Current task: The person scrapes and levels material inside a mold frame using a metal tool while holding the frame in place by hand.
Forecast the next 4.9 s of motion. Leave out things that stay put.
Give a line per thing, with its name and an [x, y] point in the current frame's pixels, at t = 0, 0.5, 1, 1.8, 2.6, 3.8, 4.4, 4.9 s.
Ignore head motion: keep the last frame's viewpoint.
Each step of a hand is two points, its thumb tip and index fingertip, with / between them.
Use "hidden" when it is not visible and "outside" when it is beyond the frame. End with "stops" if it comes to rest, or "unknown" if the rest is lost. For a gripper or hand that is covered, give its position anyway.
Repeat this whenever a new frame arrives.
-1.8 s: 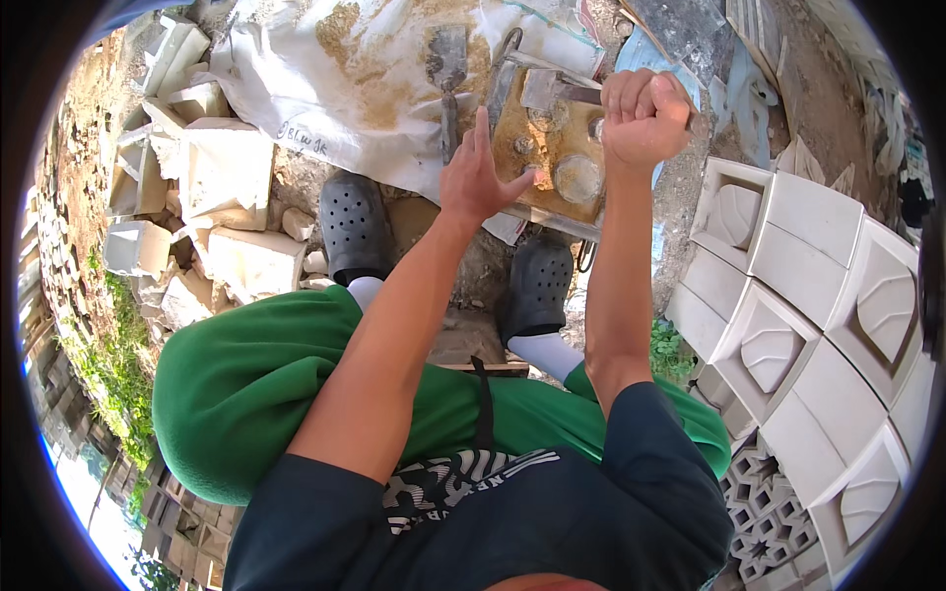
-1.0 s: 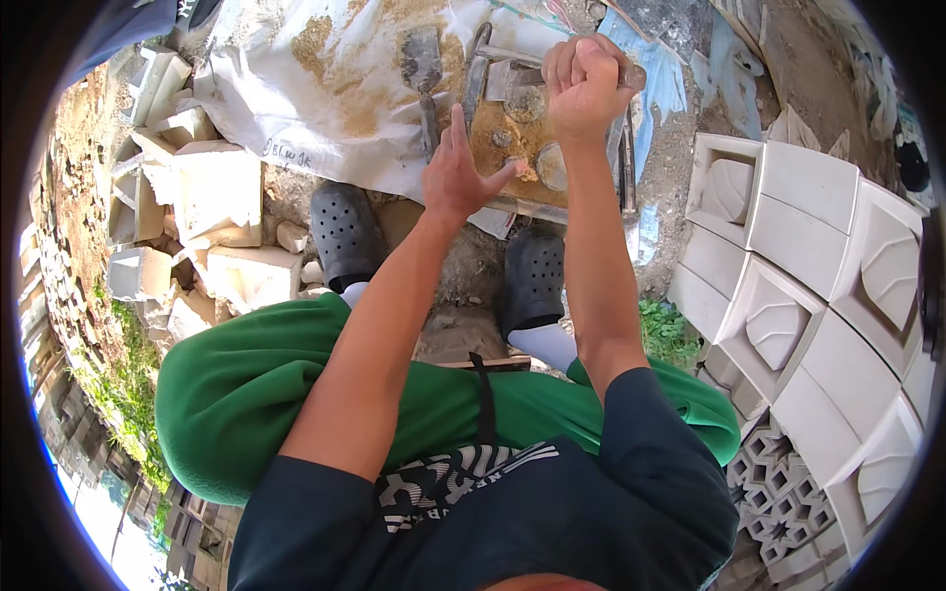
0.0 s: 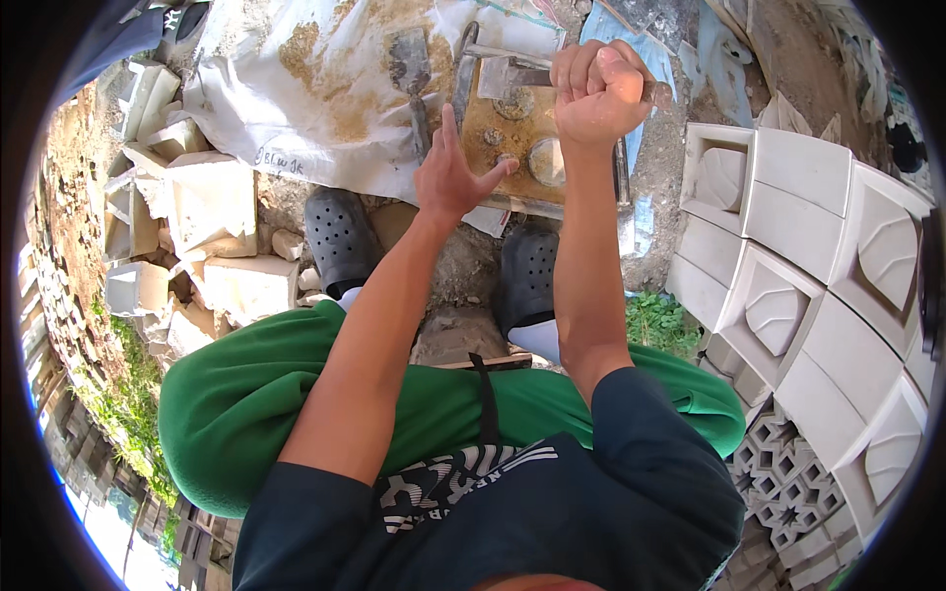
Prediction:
long metal tamping tool with flat head: [562, 80] [558, 89] [543, 91] [519, 64] [552, 102] [570, 172] [566, 204] [578, 222]
left hand: [511, 167]/[441, 109] [508, 166]/[438, 107] [510, 169]/[439, 109] [511, 164]/[442, 107] [518, 170]/[448, 106] [517, 192]/[460, 108] unknown
right hand: [600, 52]/[603, 93] [605, 61]/[612, 102] [580, 56]/[583, 101] [545, 1]/[543, 25] [627, 42]/[630, 95] [620, 122]/[607, 172] [608, 185]/[590, 220] [636, 206]/[614, 246]

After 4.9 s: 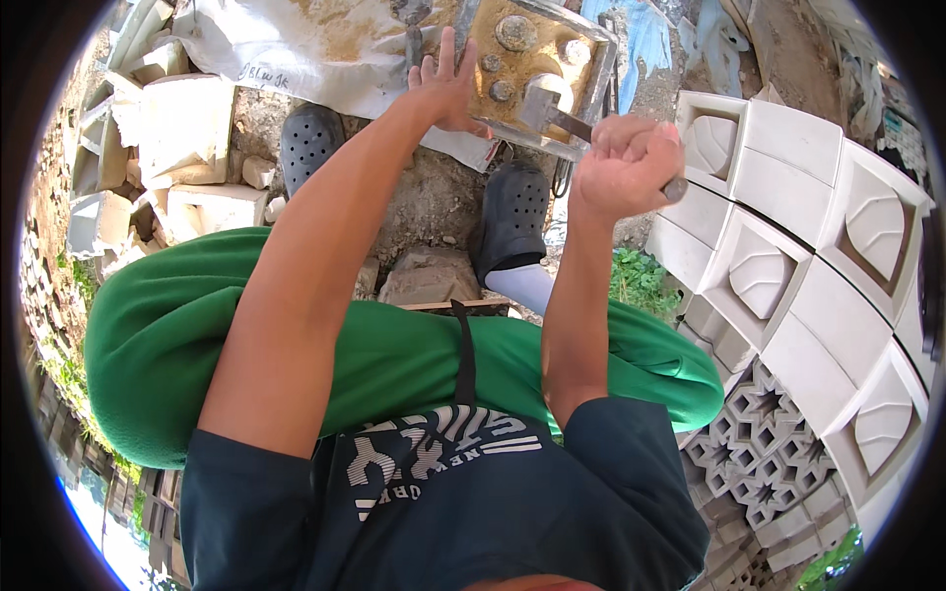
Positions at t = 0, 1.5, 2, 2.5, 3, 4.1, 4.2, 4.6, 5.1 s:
long metal tamping tool with flat head: [587, 133] [598, 67] [598, 63] [554, 71] [550, 70] [632, 60] [619, 50] [554, 48] [566, 48]
right hand: [647, 123]/[622, 160] [664, 27]/[658, 81] [682, 39]/[669, 90] [596, 51]/[592, 98] [587, 38]/[594, 83] [715, 44]/[699, 84] [702, 32]/[686, 68] [609, 15]/[576, 40] [632, 14]/[614, 56]

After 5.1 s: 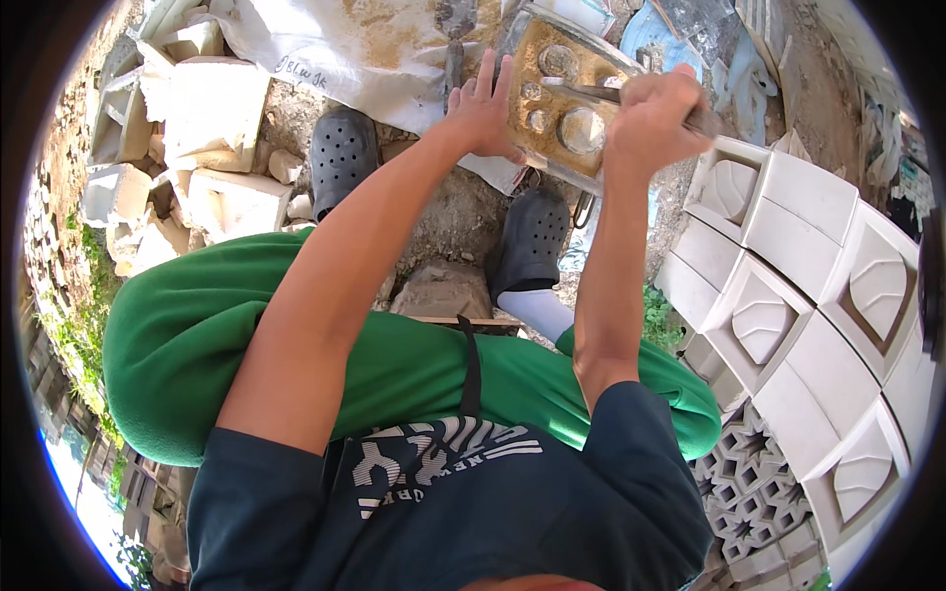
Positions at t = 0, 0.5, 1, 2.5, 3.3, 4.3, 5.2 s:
long metal tamping tool with flat head: [613, 96] [671, 111] [649, 95] [634, 96] [662, 121] [642, 131] [659, 114]
right hand: [682, 71]/[658, 111] [743, 120]/[729, 156] [722, 83]/[703, 104] [702, 76]/[687, 102] [737, 118]/[721, 150] [711, 134]/[690, 165] [761, 133]/[727, 163]

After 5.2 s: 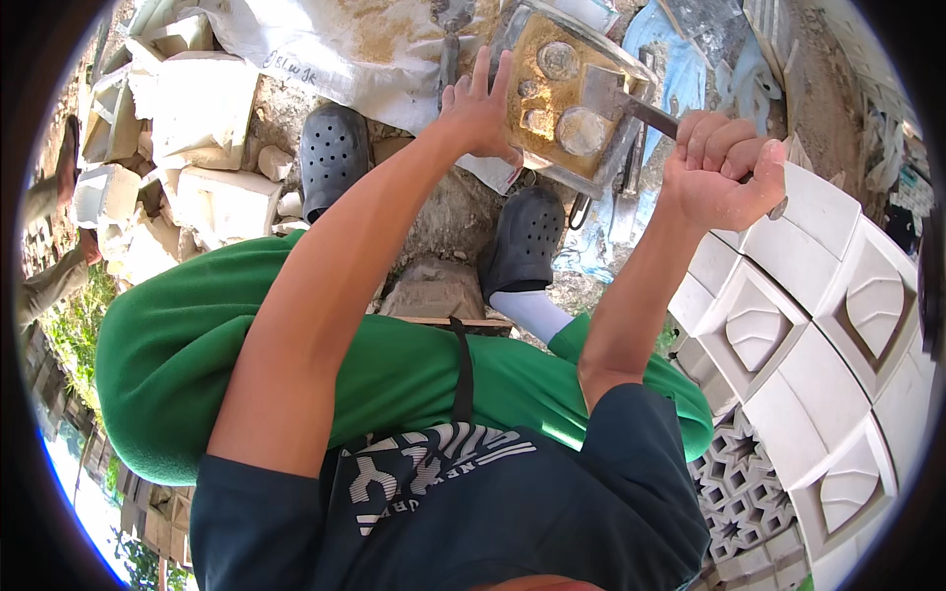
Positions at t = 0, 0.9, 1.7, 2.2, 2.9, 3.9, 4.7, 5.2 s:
long metal tamping tool with flat head: [662, 123] [613, 82] [604, 84] [602, 106] [587, 110] [693, 67] [699, 41] [622, 20]
right hand: [768, 150]/[731, 177] [644, 59]/[650, 102] [621, 51]/[613, 88] [672, 93]/[660, 137] [643, 113]/[617, 148] [803, 56]/[777, 102] [793, 21]/[767, 67] outside/[667, 19]

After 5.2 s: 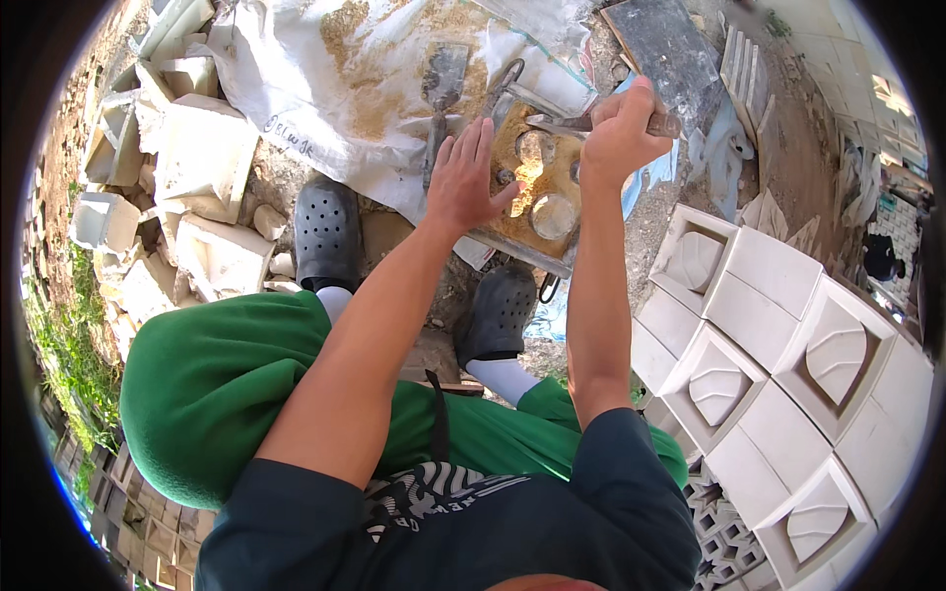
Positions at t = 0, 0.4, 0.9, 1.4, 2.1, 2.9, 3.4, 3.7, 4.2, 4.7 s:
long metal tamping tool with flat head: [588, 124] [582, 113] [597, 106] [582, 120] [575, 147] [572, 136] [624, 127] [618, 123] [575, 123] [609, 131]
right hand: [654, 80]/[630, 122] [629, 56]/[616, 100] [647, 52]/[629, 103] [641, 75]/[625, 118] [615, 142]/[610, 178] [638, 132]/[621, 170] [675, 99]/[661, 138] [664, 89]/[649, 130] [627, 86]/[609, 122] [657, 91]/[639, 124]

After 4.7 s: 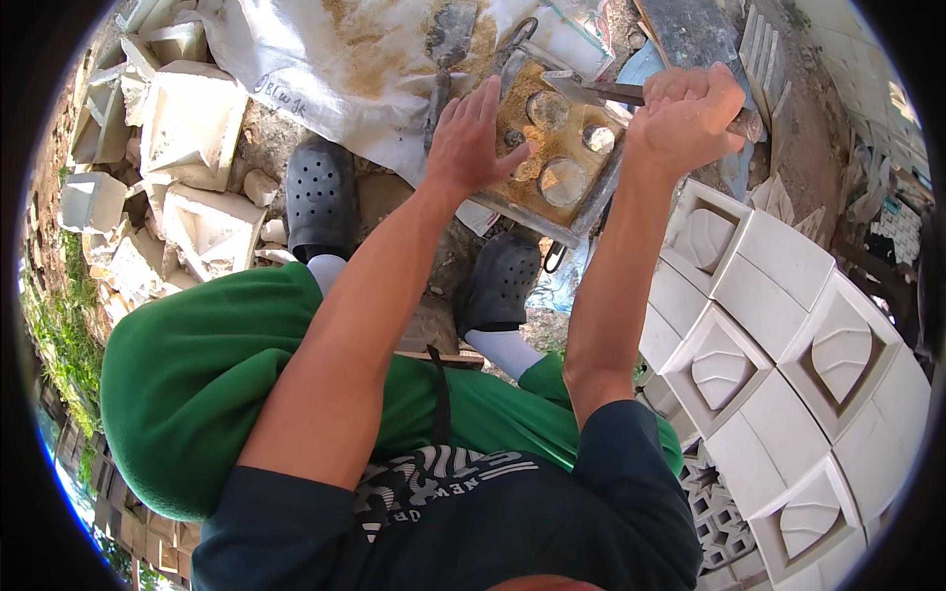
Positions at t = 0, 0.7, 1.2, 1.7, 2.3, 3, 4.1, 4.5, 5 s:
long metal tamping tool with flat head: [639, 96] [635, 82] [598, 78] [622, 78] [629, 72] [643, 97] [601, 99] [609, 89] [574, 104]
right hand: [693, 61]/[672, 93] [676, 40]/[671, 87] [639, 35]/[638, 79] [706, 32]/[691, 83] [704, 25]/[683, 56] [728, 83]/[700, 100] [682, 77]/[661, 114] [688, 53]/[681, 104] [652, 67]/[664, 122]

